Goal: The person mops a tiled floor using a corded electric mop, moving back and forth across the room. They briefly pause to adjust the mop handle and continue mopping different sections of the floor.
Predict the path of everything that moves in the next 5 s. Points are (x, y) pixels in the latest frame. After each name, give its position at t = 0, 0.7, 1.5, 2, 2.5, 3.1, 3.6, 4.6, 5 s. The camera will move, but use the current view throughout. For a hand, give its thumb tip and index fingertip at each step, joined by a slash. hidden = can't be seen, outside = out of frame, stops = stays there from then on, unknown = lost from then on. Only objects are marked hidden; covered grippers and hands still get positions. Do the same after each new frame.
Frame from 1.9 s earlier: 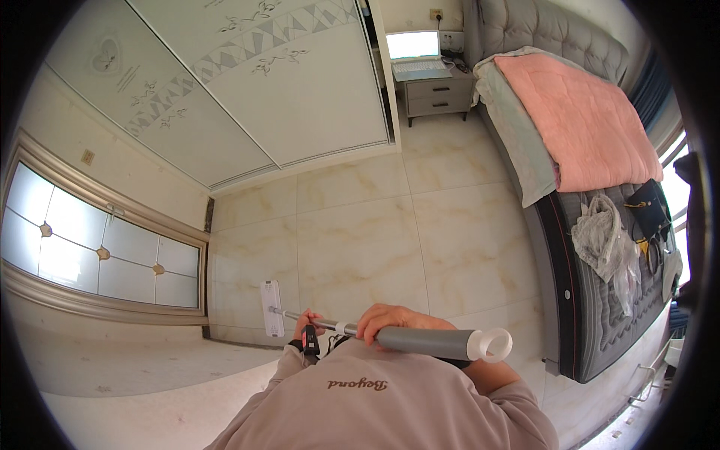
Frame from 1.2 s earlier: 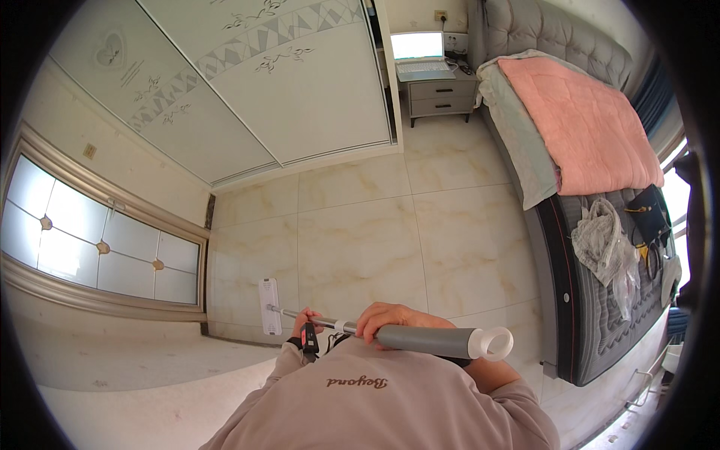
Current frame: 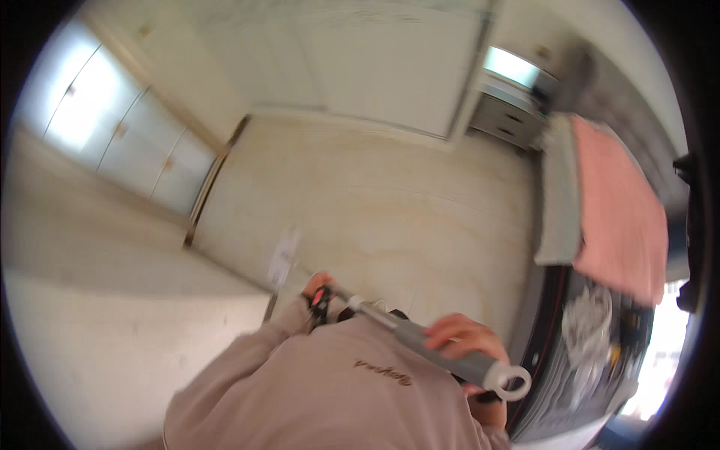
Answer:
flat mop with white head and silver-grey handle: (354, 303) (332, 280) (232, 247) (239, 256) (239, 255) (266, 269) (238, 235) (244, 231) (238, 229)
left hand: (329, 278)/(329, 286) (330, 262)/(335, 270) (244, 244)/(243, 248) (248, 253)/(249, 256) (255, 254)/(257, 261) (299, 274)/(298, 281) (262, 247)/(259, 247) (274, 229)/(278, 242) (277, 230)/(279, 234)
right hand: (461, 389)/(449, 356) (484, 356)/(474, 342) (250, 265)/(248, 247) (253, 278)/(249, 264) (241, 274)/(239, 259) (297, 325)/(292, 292) (243, 248)/(246, 225) (274, 219)/(271, 204) (252, 209)/(245, 187)

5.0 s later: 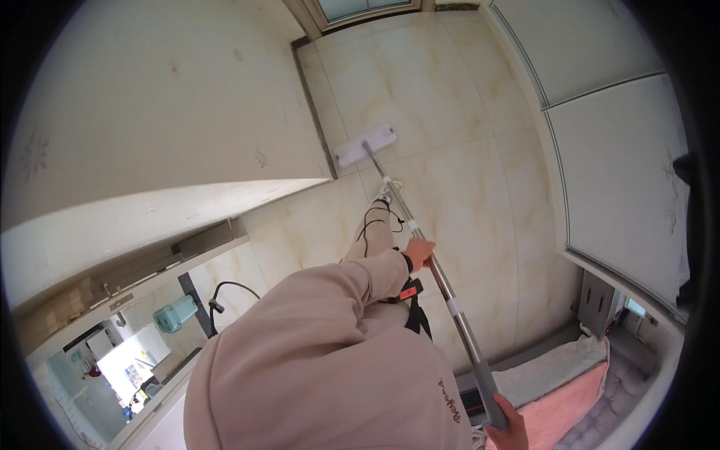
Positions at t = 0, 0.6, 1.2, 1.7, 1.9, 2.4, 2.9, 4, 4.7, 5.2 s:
flat mop with white head and silver-grey handle: (428, 253) (392, 108) (423, 238) (434, 292) (434, 232) (419, 103) (451, 213) (465, 107) (493, 191) (515, 283)
left hand: (436, 245)/(434, 246) (395, 104)/(391, 107) (423, 217)/(412, 227) (430, 268)/(424, 269) (429, 213)/(425, 210) (419, 95)/(413, 102) (440, 202)/(437, 205) (458, 103)/(453, 105) (482, 181)/(474, 187) (500, 260)/(496, 263)
right hand: (490, 422)/(500, 392) (422, 176)/(421, 145) (460, 377)/(465, 344) (469, 440)/(479, 412) (469, 378)/(477, 350) (451, 166)/(449, 139) (489, 331)/(492, 299) (502, 176)/(500, 147) (533, 292)/(536, 262) (548, 416)/(550, 394)

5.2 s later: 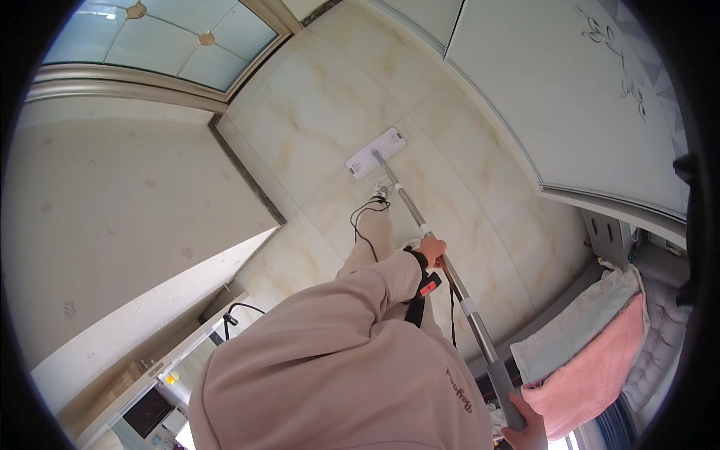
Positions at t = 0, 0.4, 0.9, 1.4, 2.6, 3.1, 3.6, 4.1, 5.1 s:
flat mop with white head and silver-grey handle: (450, 274) (416, 156) (364, 61) (435, 168) (411, 39) (423, 55) (510, 192) (537, 286) (523, 303)
left hand: (446, 245)/(444, 249) (403, 137)/(404, 139) (361, 59)/(363, 68) (424, 148)/(415, 155) (406, 39)/(407, 46) (419, 56)/(414, 65) (494, 168)/(486, 178) (529, 264)/(522, 269) (517, 288)/(509, 292)
right hand: (507, 434)/(514, 402) (491, 274)/(485, 232) (408, 97)/(397, 78) (510, 280)/(504, 240) (469, 77)/(455, 57) (480, 99)/(472, 83) (568, 317)/(569, 287) (562, 434)/(569, 409) outside/(531, 435)

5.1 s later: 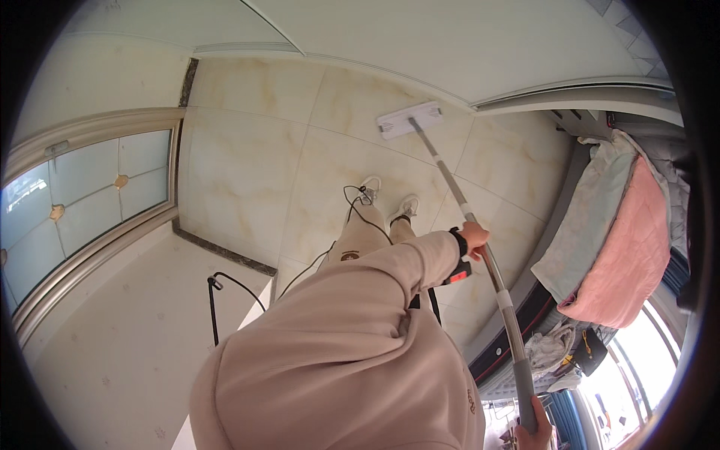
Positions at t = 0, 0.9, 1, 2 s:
flat mop with white head and silver-grey handle: (489, 261) (417, 236) (428, 244) (393, 243)
left hand: (488, 235)/(483, 242) (391, 191)/(391, 194) (403, 199)/(402, 202) (377, 204)/(378, 207)
right hand: (520, 429)/(533, 402) (492, 351)/(490, 318) (501, 357)/(499, 326) (461, 334)/(456, 308)

